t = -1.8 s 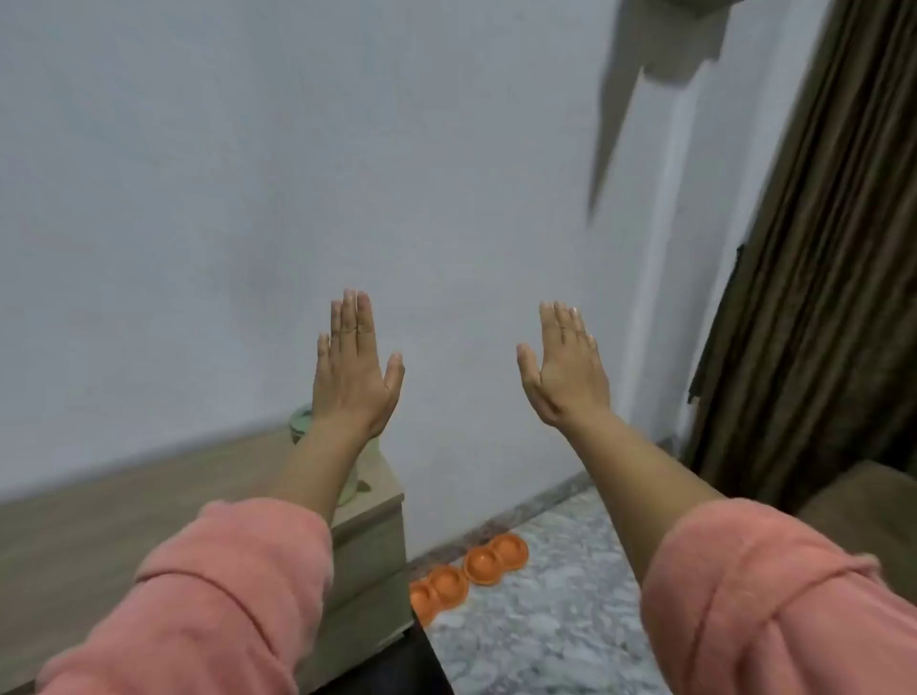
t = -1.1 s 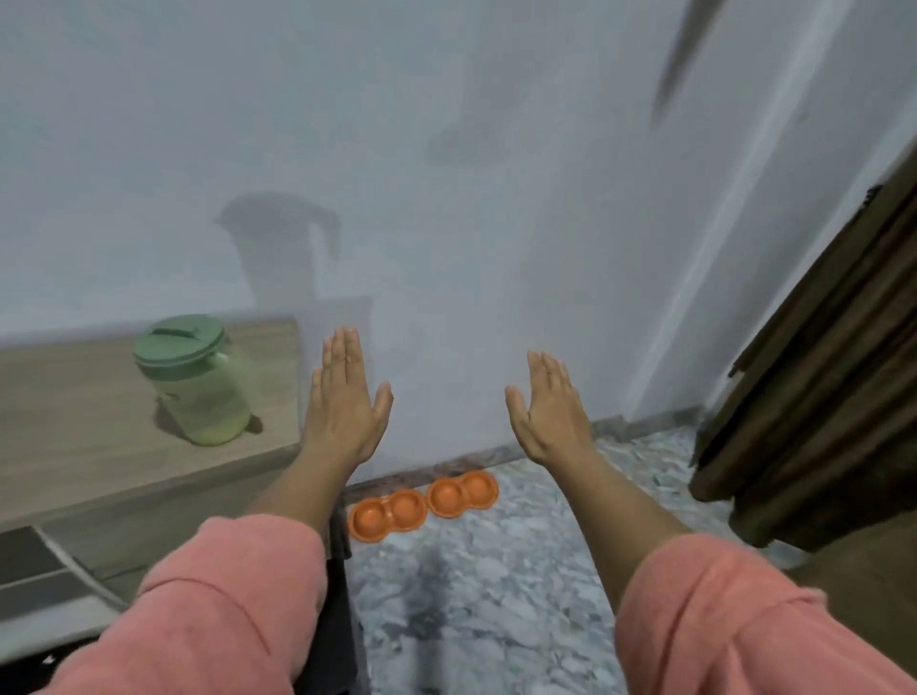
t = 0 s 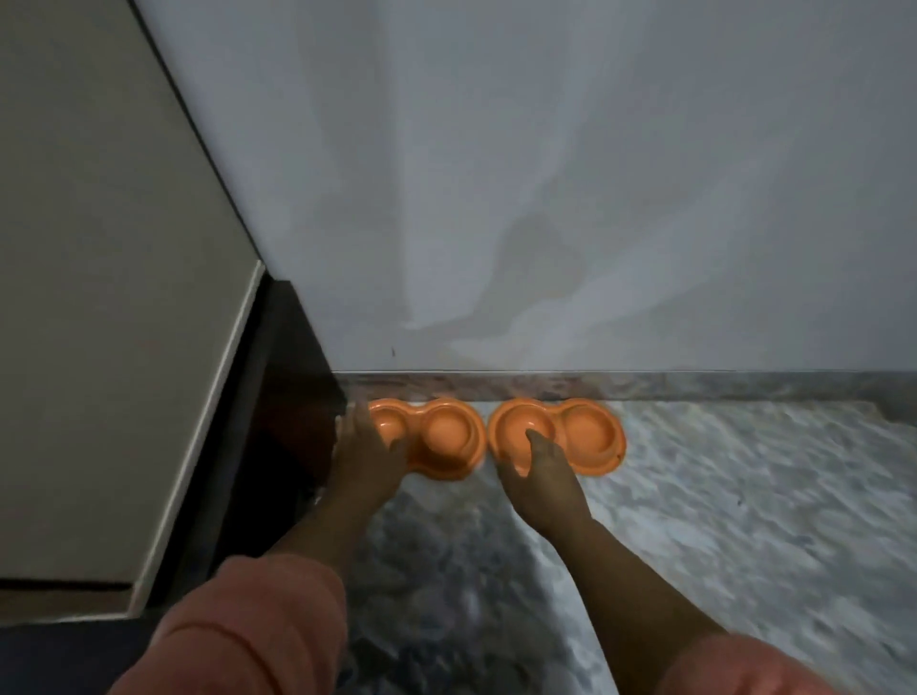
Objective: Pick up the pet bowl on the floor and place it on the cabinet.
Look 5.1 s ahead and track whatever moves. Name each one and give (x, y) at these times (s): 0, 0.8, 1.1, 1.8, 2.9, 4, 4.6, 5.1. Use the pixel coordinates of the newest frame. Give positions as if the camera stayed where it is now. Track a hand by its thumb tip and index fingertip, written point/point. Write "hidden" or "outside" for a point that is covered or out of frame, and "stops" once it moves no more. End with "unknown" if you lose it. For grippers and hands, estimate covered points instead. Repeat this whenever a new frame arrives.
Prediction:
orange double pet bowl: (418, 437) (415, 439) (414, 442) (504, 363) hidden hidden hidden hidden
left hand: (398, 437)/(355, 401) (378, 446)/(358, 462) (377, 451)/(353, 464) (405, 360)/(336, 374) unknown
right hand: (496, 458)/(527, 427) (451, 440)/(471, 456) (455, 451)/(487, 459) (621, 381)/(676, 399) unknown

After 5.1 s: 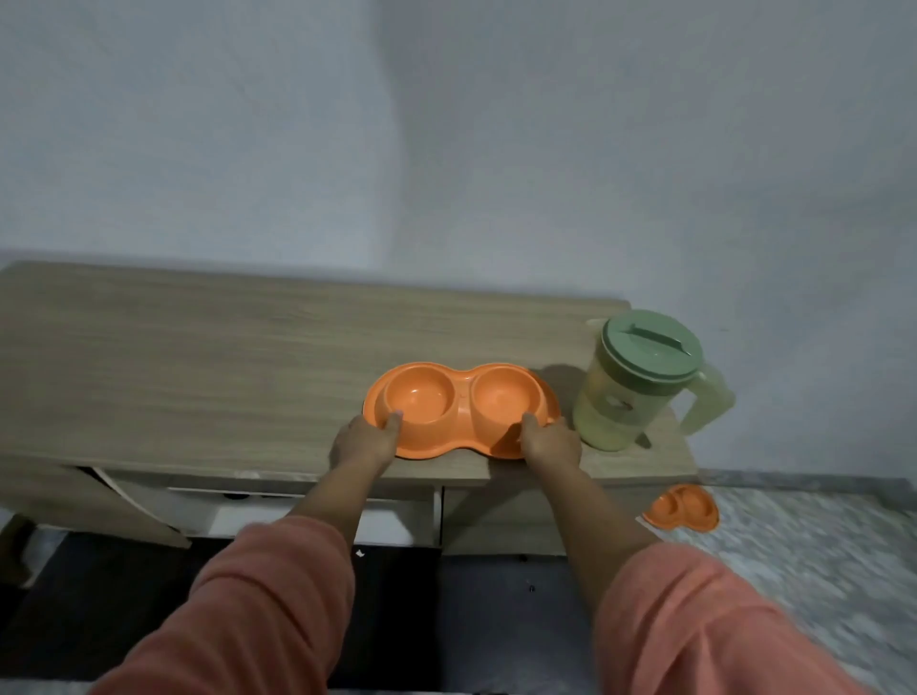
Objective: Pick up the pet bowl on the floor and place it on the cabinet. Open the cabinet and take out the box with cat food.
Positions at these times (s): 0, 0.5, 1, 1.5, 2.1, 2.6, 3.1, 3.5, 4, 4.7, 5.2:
wooden cabinet door: (516, 519) (516, 519) (537, 520) (543, 532) (579, 597) (645, 619) (706, 617) stops
clear plastic cat food box: hidden hidden hidden hidden (529, 492) (529, 492) (529, 492) (529, 492) (531, 487) (534, 535) (541, 599)
clear lid with blue rim and label: hidden hidden hidden hidden (531, 485) (531, 485) (531, 485) (531, 485) (533, 469) (536, 519) (544, 567)
left hand: (396, 409)/(372, 433) (367, 495)/(362, 443) (358, 506)/(363, 445) (362, 513)/(364, 448) (412, 525)/(388, 460) (429, 530)/(404, 465) (444, 530)/(411, 479) (488, 550)/(458, 517) (495, 480)/(482, 488) (496, 530)/(485, 518) (470, 577)/(466, 555)
right hand: (530, 411)/(558, 426) (452, 544)/(454, 517) (434, 547)/(434, 493) (416, 549)/(431, 490) (564, 591)/(593, 571) (647, 635)/(702, 605) (639, 607)/(690, 564) (571, 568)/(602, 539) (563, 494)/(582, 483) (582, 540)/(572, 529) (626, 605)/(603, 579)

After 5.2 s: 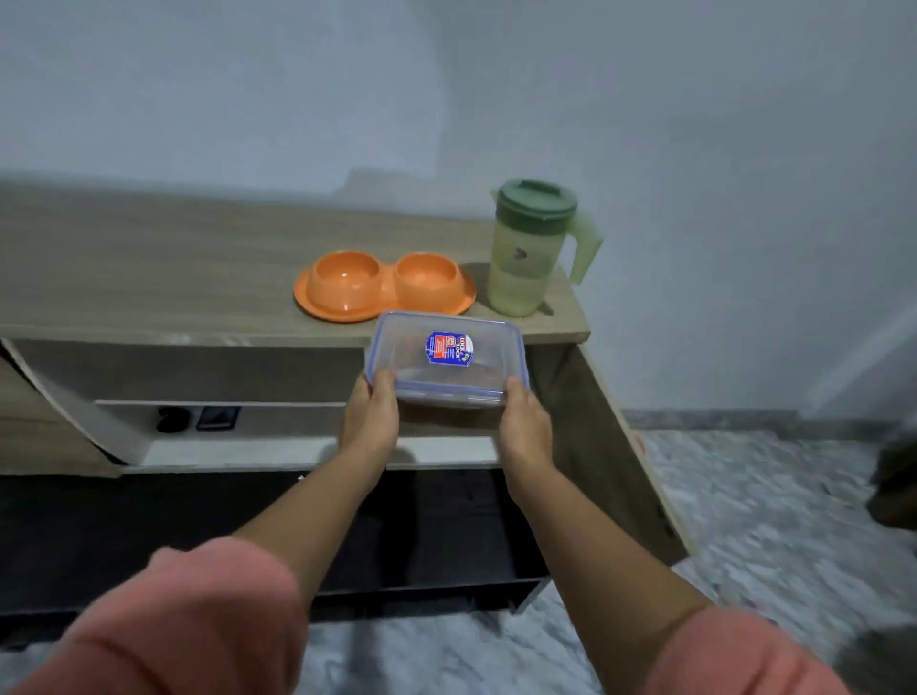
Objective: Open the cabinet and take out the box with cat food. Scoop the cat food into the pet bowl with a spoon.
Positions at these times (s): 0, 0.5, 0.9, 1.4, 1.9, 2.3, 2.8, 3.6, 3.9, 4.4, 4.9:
clear plastic cat food box: (446, 380) (403, 172) (386, 127) (382, 200) (375, 193) (381, 217) (376, 209) stops
clear lid with blue rim and label: (447, 353) (404, 122) (383, 100) (384, 185) (377, 189) (383, 209) (383, 203) (386, 209) (379, 184) (269, 202) (234, 274)
left hand: (383, 363)/(384, 367) (318, 128)/(333, 166) (324, 116)/(343, 147) (339, 197)/(342, 213) (334, 195)/(342, 211) (335, 179)/(332, 217) (342, 181)/(334, 183) (382, 191)/(387, 176) (375, 142)/(368, 156) (223, 177)/(231, 202) (181, 264)/(190, 280)
right hand: (514, 372)/(502, 376) (480, 140)/(459, 170) (443, 121)/(422, 138) unknown

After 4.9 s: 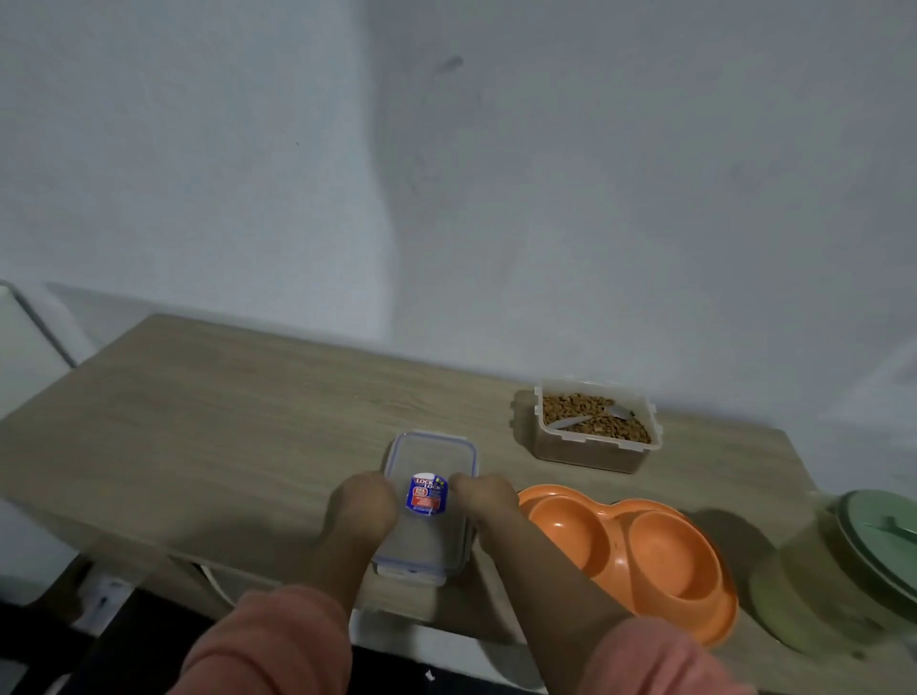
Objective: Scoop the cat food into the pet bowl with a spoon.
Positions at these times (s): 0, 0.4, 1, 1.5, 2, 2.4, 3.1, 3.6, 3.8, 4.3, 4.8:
clear plastic cat food box: (595, 428) (595, 428) (591, 422) (592, 410) (548, 428) (541, 452) (526, 439) (523, 439) (517, 438) (501, 463) (491, 506)
clear lid with blue rim and label: (426, 502) (425, 498) (398, 555) stops
metal spoon: (590, 417) (590, 417) (590, 417) (590, 417) (590, 417) (512, 451) (596, 415) (610, 439) (602, 446) (579, 433) (595, 444)
left hand: (373, 483)/(375, 490) (402, 441)/(392, 450) (545, 393)/(532, 411) (542, 381)/(550, 391) (511, 400)/(516, 404) (494, 418)/(502, 408) (497, 394)/(484, 390) (482, 405)/(477, 393) (477, 409)/(456, 392) (456, 470)/(413, 452) (445, 530)/(399, 523)
right hand: (450, 477)/(462, 490) (484, 457)/(485, 471) (635, 433)/(634, 449) (648, 435)/(634, 435) (601, 405)/(602, 375) (513, 460)/(489, 441) (612, 387)/(602, 397) (648, 436)/(617, 430) (650, 458)/(622, 445) (654, 455)/(630, 447) (699, 469)/(683, 468)

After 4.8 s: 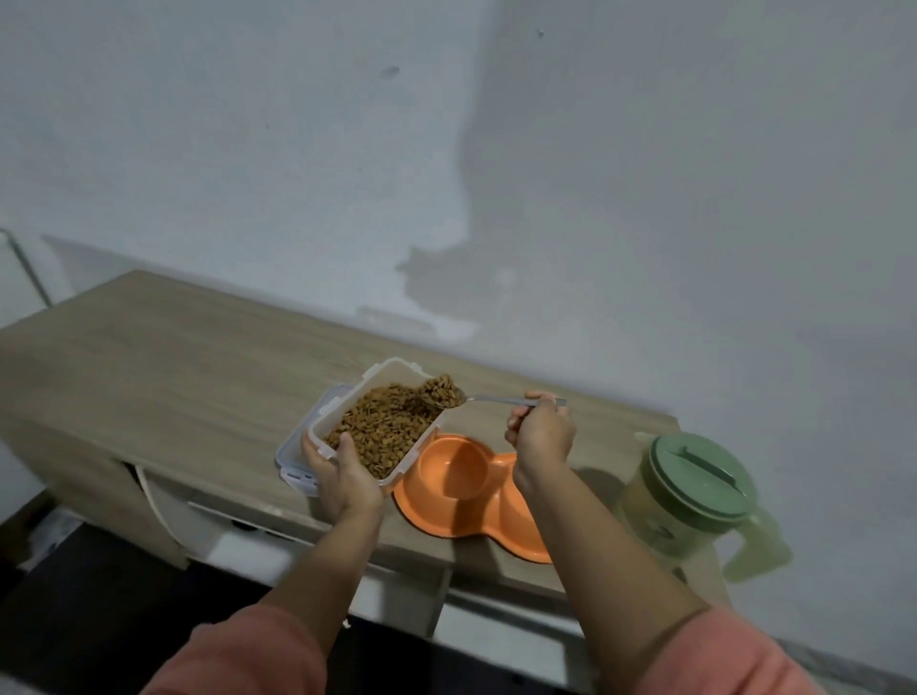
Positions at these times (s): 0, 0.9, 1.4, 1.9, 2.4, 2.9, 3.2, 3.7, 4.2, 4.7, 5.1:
clear plastic cat food box: (381, 424) (375, 426) (381, 432) (383, 427) (379, 429) (376, 423) (376, 419) (378, 427) (380, 427) (369, 431) (358, 429)
metal spoon: (491, 398) (504, 407) (438, 396) (440, 406) (442, 406) (486, 405) (487, 436) (439, 391) (450, 411) (460, 405) (493, 425)
left hand: (337, 436)/(304, 434) (333, 437)/(297, 434) (341, 443)/(304, 433) (340, 441)/(304, 433) (338, 440)/(300, 436) (334, 436)/(301, 434) (338, 431)/(303, 428) (336, 441)/(298, 439) (338, 447)/(302, 441) (330, 451)/(292, 446) (321, 447)/(282, 446)
right hand: (548, 403)/(530, 397) (552, 396)/(531, 395) (472, 375)/(458, 380) (482, 385)/(461, 395) (509, 400)/(488, 402) (555, 407)/(534, 404) (528, 420)/(511, 422) (465, 390)/(453, 378) (499, 408)/(476, 411) (526, 414)/(507, 413) (551, 417)/(530, 422)

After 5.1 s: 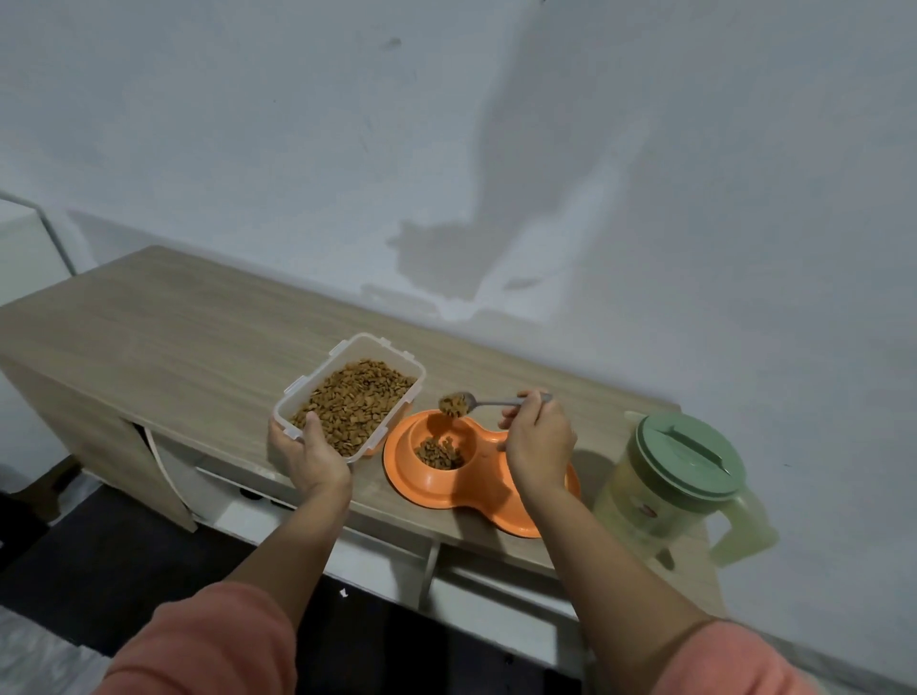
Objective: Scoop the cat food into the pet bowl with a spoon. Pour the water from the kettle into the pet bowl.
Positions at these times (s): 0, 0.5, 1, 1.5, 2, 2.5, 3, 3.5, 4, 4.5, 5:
clear plastic cat food box: (350, 398) (352, 399) (354, 399) (362, 393) (423, 373) (487, 361) (503, 355) (500, 346) (502, 354) stops
metal spoon: (487, 403) (418, 354) (368, 387) (501, 349) stops
left hand: (310, 412)/(274, 410) (307, 412)/(272, 409) (304, 409)/(275, 405) (305, 384)/(294, 387) (384, 349)/(377, 350) (440, 324)/(446, 334) (463, 320)/(463, 321) (450, 313)/(450, 321) (457, 335)/(460, 334) (487, 504)/(482, 500) (468, 557)/(474, 516)
right hand: (536, 391)/(516, 395) (436, 374)/(422, 355) (367, 442)/(352, 405) (419, 370)/(445, 334) (500, 370)/(485, 386) (545, 373)/(533, 388) (553, 367)/(545, 380) (560, 351)/(571, 367) (598, 328)/(610, 337) (734, 489)/(759, 464) (720, 522)/(723, 518)

